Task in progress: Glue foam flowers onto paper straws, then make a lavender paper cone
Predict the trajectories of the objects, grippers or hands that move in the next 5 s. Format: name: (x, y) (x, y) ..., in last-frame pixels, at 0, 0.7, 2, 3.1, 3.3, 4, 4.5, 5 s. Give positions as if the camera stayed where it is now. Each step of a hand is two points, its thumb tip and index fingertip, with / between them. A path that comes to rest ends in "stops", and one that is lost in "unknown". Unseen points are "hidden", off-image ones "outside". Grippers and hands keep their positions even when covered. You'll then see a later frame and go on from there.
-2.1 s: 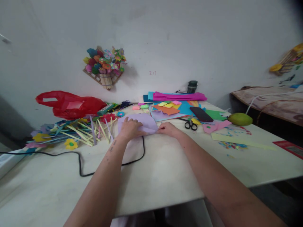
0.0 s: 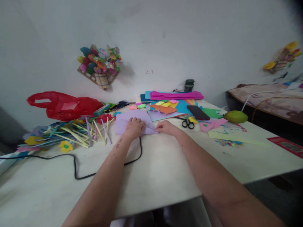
lavender paper sheet: (136, 119) (134, 122) (134, 122) (133, 121) (133, 121) (139, 118) (136, 115) (136, 106)
left hand: (146, 126)/(145, 126) (155, 131)/(154, 134) (153, 134)/(155, 133) (152, 135)/(152, 133) (151, 135)/(152, 132) (146, 126)/(146, 130) (149, 126)/(145, 129) (143, 118)/(141, 121)
right hand: (157, 131)/(157, 132) (156, 132)/(157, 132) (158, 133)/(156, 132) (156, 132)/(154, 132) (154, 133)/(154, 133) (155, 132)/(153, 134) (149, 132)/(148, 132) unknown

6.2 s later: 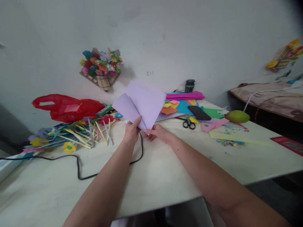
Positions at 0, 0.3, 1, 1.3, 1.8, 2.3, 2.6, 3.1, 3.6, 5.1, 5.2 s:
lavender paper sheet: (140, 105) (144, 105) (143, 101) (142, 100) (144, 100) (141, 104) (139, 105) (138, 112) (137, 113) (133, 116) (133, 116)
left hand: (141, 118)/(138, 117) (143, 118)/(141, 117) (144, 115)/(140, 112) (144, 116)/(139, 113) (143, 114)/(138, 112) (139, 114)/(133, 111) (136, 113)/(130, 110) (138, 114)/(133, 112) (142, 116)/(137, 116) (136, 116)/(134, 115) (136, 116)/(134, 115)

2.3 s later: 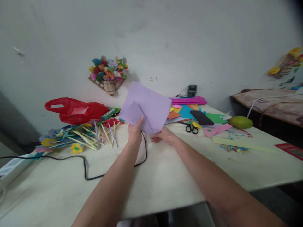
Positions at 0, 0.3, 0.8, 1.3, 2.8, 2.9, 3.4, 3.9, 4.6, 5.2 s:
lavender paper sheet: (145, 108) (144, 109) (143, 116) (141, 117) (138, 120) (138, 120) (141, 116) (144, 113) (150, 107) (151, 109)
left hand: (144, 118)/(138, 114) (142, 117)/(135, 114) (142, 118)/(138, 115) (146, 120)/(141, 120) (140, 119)/(138, 119) (140, 119)/(139, 119) (145, 119)/(142, 116) (149, 119)/(146, 115) stops

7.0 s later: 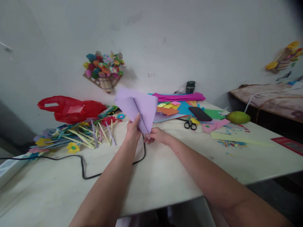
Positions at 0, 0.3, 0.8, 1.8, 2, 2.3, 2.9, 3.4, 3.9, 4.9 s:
lavender paper sheet: (137, 108) (135, 109) (139, 109) (132, 109) (130, 110) (131, 110) (130, 111) (128, 108) stops
right hand: (145, 136)/(145, 139) (145, 137)/(145, 139) (144, 139)/(147, 140) (144, 139)/(149, 140) (144, 137)/(148, 139) (145, 133)/(143, 132) (146, 133)/(145, 131) (144, 133)/(145, 134) (145, 131)/(144, 134) (144, 136)/(144, 139)

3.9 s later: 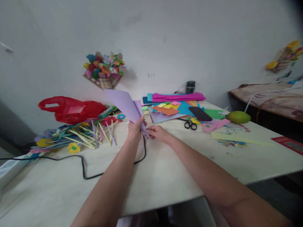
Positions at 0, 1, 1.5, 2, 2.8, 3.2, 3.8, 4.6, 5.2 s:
lavender paper sheet: (128, 108) (130, 107) (131, 107) (130, 108) (132, 111) (138, 111) (133, 111) (134, 109) (130, 105)
left hand: (144, 117)/(140, 117) (141, 115)/(140, 116) (141, 114)/(141, 115) (140, 114)/(139, 116) (133, 118)/(143, 117) (134, 113)/(147, 114) (138, 113)/(140, 114) (142, 116)/(142, 115) (139, 114)/(137, 112)
right hand: (145, 131)/(145, 134) (144, 136)/(145, 139) (144, 133)/(146, 135) (145, 128)/(146, 135) (148, 133)/(143, 139) (145, 129)/(148, 131) (144, 132)/(147, 134) (144, 133)/(147, 134) (138, 132)/(139, 129)

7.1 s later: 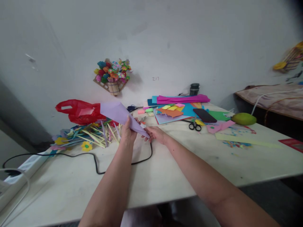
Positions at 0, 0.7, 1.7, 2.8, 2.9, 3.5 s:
lavender paper sheet: (121, 115) (128, 114) (129, 112) (126, 115) (125, 116) (117, 118)
left hand: (130, 117)/(132, 116) (140, 121)/(138, 118) (134, 115)/(139, 117) (123, 116)/(133, 117) (122, 116)/(132, 117) (112, 118)/(124, 117)
right hand: (146, 127)/(142, 131) (144, 128)/(145, 134) (140, 138)/(143, 139) (140, 140)/(142, 140) (140, 140)/(142, 141) (146, 127)/(145, 132)

